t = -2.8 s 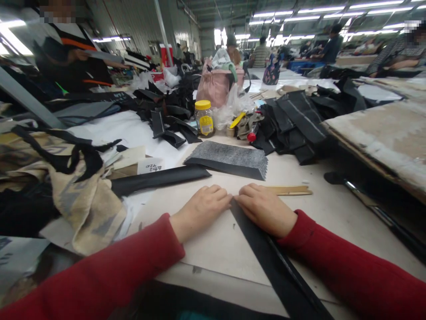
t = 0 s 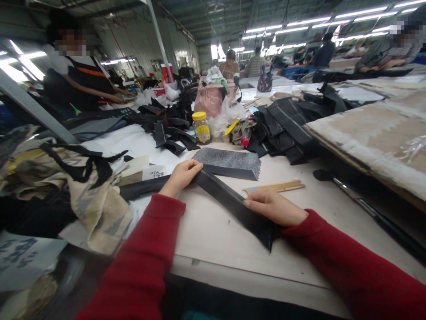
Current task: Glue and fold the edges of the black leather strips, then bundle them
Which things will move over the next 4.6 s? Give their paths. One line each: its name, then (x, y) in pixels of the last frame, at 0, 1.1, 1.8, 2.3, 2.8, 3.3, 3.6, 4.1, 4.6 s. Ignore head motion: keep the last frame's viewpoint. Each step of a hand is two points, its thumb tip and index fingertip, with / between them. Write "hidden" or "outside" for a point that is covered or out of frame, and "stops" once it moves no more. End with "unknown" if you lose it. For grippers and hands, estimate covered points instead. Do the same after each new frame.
black leather strip with folded edges: (233, 204) (237, 217) (242, 208) (240, 209) stops
black-handled hammer: (366, 207) (366, 207) (366, 207) (378, 216) (332, 239) (305, 231) (295, 227) (281, 215) (302, 206)
left hand: (203, 166)/(201, 173) (245, 204)/(241, 209) (222, 195)/(221, 199) (238, 204)/(250, 207) (241, 213)/(250, 212) (240, 219)/(246, 216) (242, 224)/(244, 226) (242, 229)/(244, 228) (242, 223)/(247, 222)
right hand: (242, 205)/(252, 214) (251, 206)/(251, 213) (268, 202)/(272, 208) (381, 230)/(367, 207) (345, 265)/(326, 232) (314, 255)/(294, 224) (306, 247)/(288, 217) (286, 235)/(268, 210) (307, 219)/(295, 199)

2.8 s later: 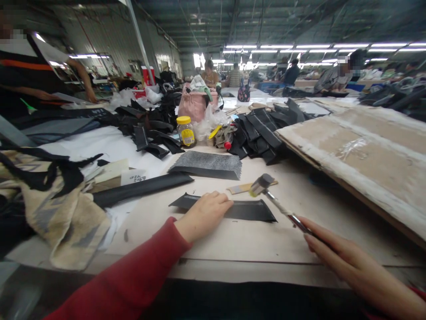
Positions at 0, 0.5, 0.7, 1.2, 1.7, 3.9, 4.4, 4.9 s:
black leather strip with folded edges: (223, 209) (224, 208) (224, 209) (223, 209) (224, 211) (255, 132) stops
black-handled hammer: (298, 223) (277, 219) (268, 217) (257, 207) (275, 198) (312, 197) stops
left hand: (225, 209)/(233, 207) (224, 215)/(230, 211) (226, 220)/(228, 221) (226, 223)/(228, 223) (226, 218)/(230, 217) unknown
right hand: (307, 240)/(293, 218) (285, 236)/(270, 214) (278, 230)/(265, 208) (263, 222)/(248, 203) (279, 208)/(270, 192) outside unknown

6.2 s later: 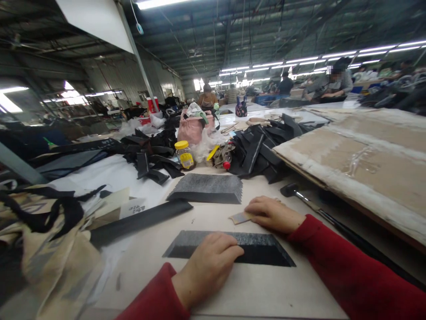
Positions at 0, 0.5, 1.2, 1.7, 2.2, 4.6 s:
flat bamboo folding stick: (254, 215) (269, 212) (275, 211) stops
unfolded black leather strip: hidden hidden (205, 196) (205, 196) (152, 160) hidden
left hand: (233, 255)/(243, 254) (220, 205)/(227, 202) (223, 204)/(224, 204) (224, 200)/(225, 203) (144, 158)/(144, 158) (178, 247)/(172, 250)
right hand: (251, 219)/(244, 214) (258, 212)/(257, 211) (241, 213)/(237, 212) (236, 210)/(237, 206) (237, 210)/(240, 209) (268, 247)/(279, 251)

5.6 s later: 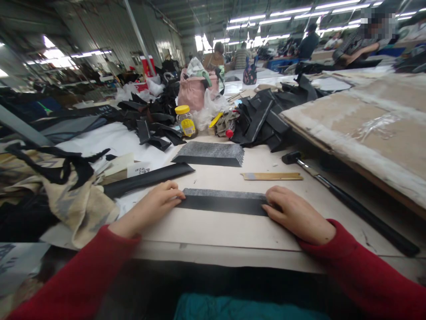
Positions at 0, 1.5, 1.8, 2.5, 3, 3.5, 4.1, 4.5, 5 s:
left hand: (180, 199)/(184, 200) (269, 212)/(271, 207) (270, 213)/(267, 206) (270, 212)/(270, 205) (268, 212)/(268, 202) (271, 210)/(268, 202) (271, 211)/(269, 207) (272, 215)/(271, 209) (266, 207)/(268, 197)
right hand: (265, 205)/(274, 211) (286, 210)/(275, 208) (288, 209)/(276, 206) (277, 209)/(270, 207) (282, 214)/(269, 207) (281, 215)/(270, 209) (287, 219)/(275, 219) (295, 233)/(279, 224) (293, 221)/(281, 222)

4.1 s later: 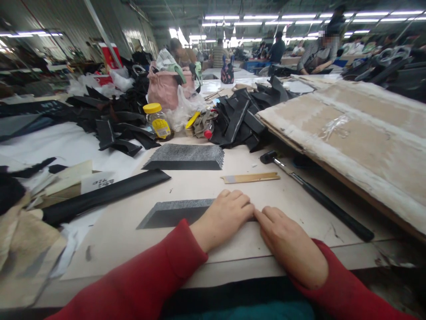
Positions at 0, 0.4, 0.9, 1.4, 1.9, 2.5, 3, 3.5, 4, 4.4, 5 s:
black leather strip with gray glued edge: (200, 213) (199, 215) (199, 216) (201, 215) (208, 212) (209, 213) (210, 209) (217, 205) (220, 202) (220, 205) (222, 214)
flat bamboo folding stick: (250, 178) (250, 178) (250, 178) (250, 178) (250, 178) (250, 178) (250, 178) (251, 179) (249, 179) (257, 187) (284, 229)
left hand: (252, 217)/(250, 212) (253, 221)/(252, 215) (247, 213)/(249, 202) (245, 212)/(242, 197) (236, 201)/(242, 198) (237, 202)/(243, 202) (241, 209)/(243, 210) (240, 219)/(252, 217) (247, 226)/(258, 223) (244, 237)/(257, 231) (241, 251)/(263, 245)
right hand: (267, 223)/(256, 224) (276, 236)/(261, 228) (273, 225)/(263, 227) (245, 203)/(249, 205) (256, 201)/(254, 201) (258, 201)/(251, 204) (260, 207)/(254, 213) (260, 190)/(246, 188) (247, 181)/(238, 177) (251, 193)/(237, 181) (269, 234)/(257, 226)

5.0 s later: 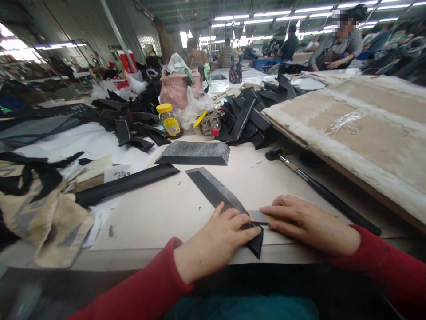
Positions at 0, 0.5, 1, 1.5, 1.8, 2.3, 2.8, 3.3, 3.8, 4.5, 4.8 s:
black leather strip with gray glued edge: (225, 204) (224, 203) (228, 219) (229, 220) (228, 218) (227, 219) (227, 218) (229, 240) (229, 243) (223, 236) (225, 240)
flat bamboo folding stick: (285, 220) (274, 209) (280, 219) (276, 218) (267, 209) (264, 204) (251, 195) (253, 205) (253, 209) (236, 192) (239, 190)
left hand: (242, 237)/(263, 233) (242, 239)/(262, 232) (246, 260)/(267, 252) (229, 235)/(234, 227) (228, 234)/(232, 228) (227, 233)/(229, 229) (226, 231)/(230, 229) (229, 255)/(234, 248) (207, 224)/(211, 217) stops
right hand: (269, 223)/(258, 217) (257, 214)/(249, 210) (254, 221)/(248, 220) (253, 221)/(247, 219) (245, 213)/(240, 211) (241, 209)/(237, 209) (230, 200)/(229, 201) (228, 208)/(227, 209) (231, 213)/(227, 213) (216, 198)/(217, 200) (223, 191)/(221, 189)

